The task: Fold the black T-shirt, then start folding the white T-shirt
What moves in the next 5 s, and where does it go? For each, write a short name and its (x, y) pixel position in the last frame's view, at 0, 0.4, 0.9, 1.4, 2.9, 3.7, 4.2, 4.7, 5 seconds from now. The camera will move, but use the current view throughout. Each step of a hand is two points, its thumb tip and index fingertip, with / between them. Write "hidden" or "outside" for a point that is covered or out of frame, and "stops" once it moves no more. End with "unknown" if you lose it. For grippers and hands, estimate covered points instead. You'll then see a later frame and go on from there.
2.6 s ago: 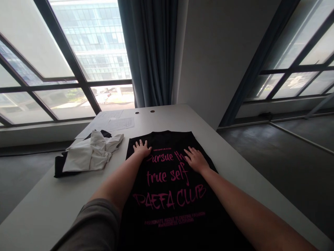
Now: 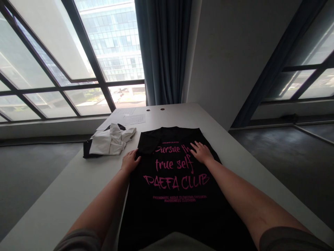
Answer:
black T-shirt with pink lettering: (175, 173) (175, 173) (174, 172) (174, 173) (173, 162) stops
left hand: (139, 156)/(137, 149) (138, 153)/(138, 148) (137, 149)/(138, 145) (146, 139)/(143, 137) (146, 167)/(147, 157) (126, 223)/(131, 218) (116, 221)/(120, 219) unknown
right hand: (191, 150)/(191, 143) (191, 149)/(190, 143) (191, 145)/(191, 141) (202, 139)/(199, 137) (209, 158)/(207, 151) (243, 201)/(242, 196) (247, 203)/(251, 207) (251, 202)/(252, 203) (222, 177)/(222, 174)

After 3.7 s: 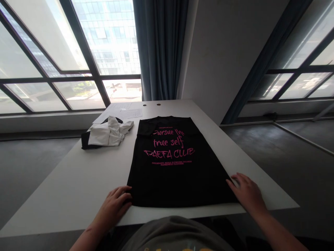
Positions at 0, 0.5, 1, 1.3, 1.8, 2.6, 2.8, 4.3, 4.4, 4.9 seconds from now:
black T-shirt with pink lettering: (170, 152) (170, 153) (170, 152) (170, 153) (168, 153) (174, 154) (171, 151) (178, 150) stops
left hand: (129, 203)/(132, 199) (120, 201)/(123, 200) unknown
right hand: (228, 181)/(228, 177) (232, 181)/(234, 185) (234, 181)/(236, 182) (212, 162)/(212, 160) (142, 135)/(142, 133) (140, 124)/(142, 125) (146, 122)/(146, 122) (160, 128)/(160, 124) (160, 127)/(162, 124) (163, 127)/(164, 123)

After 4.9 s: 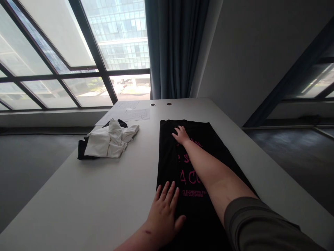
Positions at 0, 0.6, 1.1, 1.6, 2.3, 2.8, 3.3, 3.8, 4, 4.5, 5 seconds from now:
black T-shirt with pink lettering: (194, 172) (194, 172) (198, 171) (191, 172) (185, 171) (185, 171) (186, 171) (186, 171) (187, 175) (188, 174) (189, 178)
left hand: (182, 217)/(180, 188) (248, 242)/(253, 227) (278, 249)/(277, 244) (262, 250)/outside (205, 240)/(214, 249) (212, 247)/(214, 243) (199, 214)/(201, 203) outside outside (151, 227)/(162, 219) (156, 239)/(171, 217)
right hand: (173, 133)/(175, 128) (246, 151)/(240, 146) (232, 141)/(228, 138) (208, 130)/(205, 132) (181, 139)/(180, 135) (188, 137)/(186, 133) (222, 231)/(213, 210) outside/(210, 248) outside/(217, 250) (253, 248)/(234, 231) outside/(224, 234)

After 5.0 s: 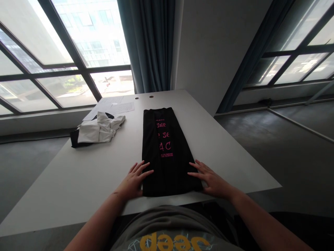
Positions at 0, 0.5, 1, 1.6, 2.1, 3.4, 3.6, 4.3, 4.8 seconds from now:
left hand: (144, 187)/(153, 172) (140, 191)/(156, 183) (142, 173)/(144, 171) (143, 151)/(142, 147) (143, 161)/(141, 156) (142, 174)/(140, 178) (152, 160)/(152, 161) (148, 168)/(144, 157) (139, 174)/(139, 176)
right hand: (198, 187)/(188, 175) (201, 185)/(186, 179) (193, 169)/(194, 172) (186, 148)/(184, 144) (189, 152)/(189, 145) (196, 166)/(193, 166) (175, 158)/(172, 151) (183, 161)/(186, 150) (194, 167)/(193, 161)

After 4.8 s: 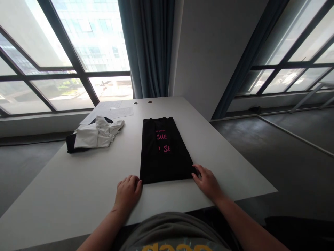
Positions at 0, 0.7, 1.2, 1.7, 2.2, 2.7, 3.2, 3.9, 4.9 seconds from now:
black T-shirt with pink lettering: (164, 148) (163, 159) (164, 159) (164, 159) (163, 152) (165, 165) (165, 165) (166, 168) (166, 168)
left hand: (140, 180)/(139, 182) (134, 199)/(131, 206) (140, 157)/(141, 151) (149, 131)/(149, 128) (148, 127)/(149, 122) (138, 148)/(145, 143) (143, 141)/(143, 138) (151, 142)/(153, 140) (143, 143)/(144, 135)
right hand: (194, 172)/(193, 166) (200, 197)/(201, 197) (185, 159)/(186, 155) (176, 134)/(175, 130) (177, 126)/(177, 124) (185, 145)/(181, 144) (181, 141)/(180, 138) (181, 138)/(179, 135) (187, 137)/(186, 134)

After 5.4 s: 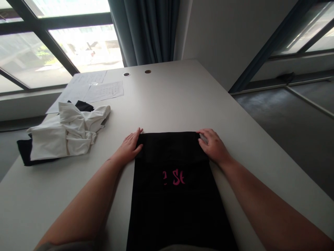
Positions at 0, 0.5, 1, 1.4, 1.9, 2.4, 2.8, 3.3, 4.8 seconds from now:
left hand: (142, 145)/(142, 128) (145, 136)/(146, 135) (143, 133)/(144, 132) (138, 131)/(138, 133) (143, 135)/(144, 136) (144, 135)/(146, 135) (137, 132)/(138, 134) (123, 127)/(125, 132) (139, 163)/(148, 150)
right hand: (200, 139)/(195, 133) (199, 139)/(196, 133) (200, 139)/(196, 133) (200, 139)/(196, 133) (199, 138)/(196, 133) (199, 138)/(196, 133) (199, 138)/(196, 133) (199, 139)/(196, 133) (188, 157)/(182, 144)

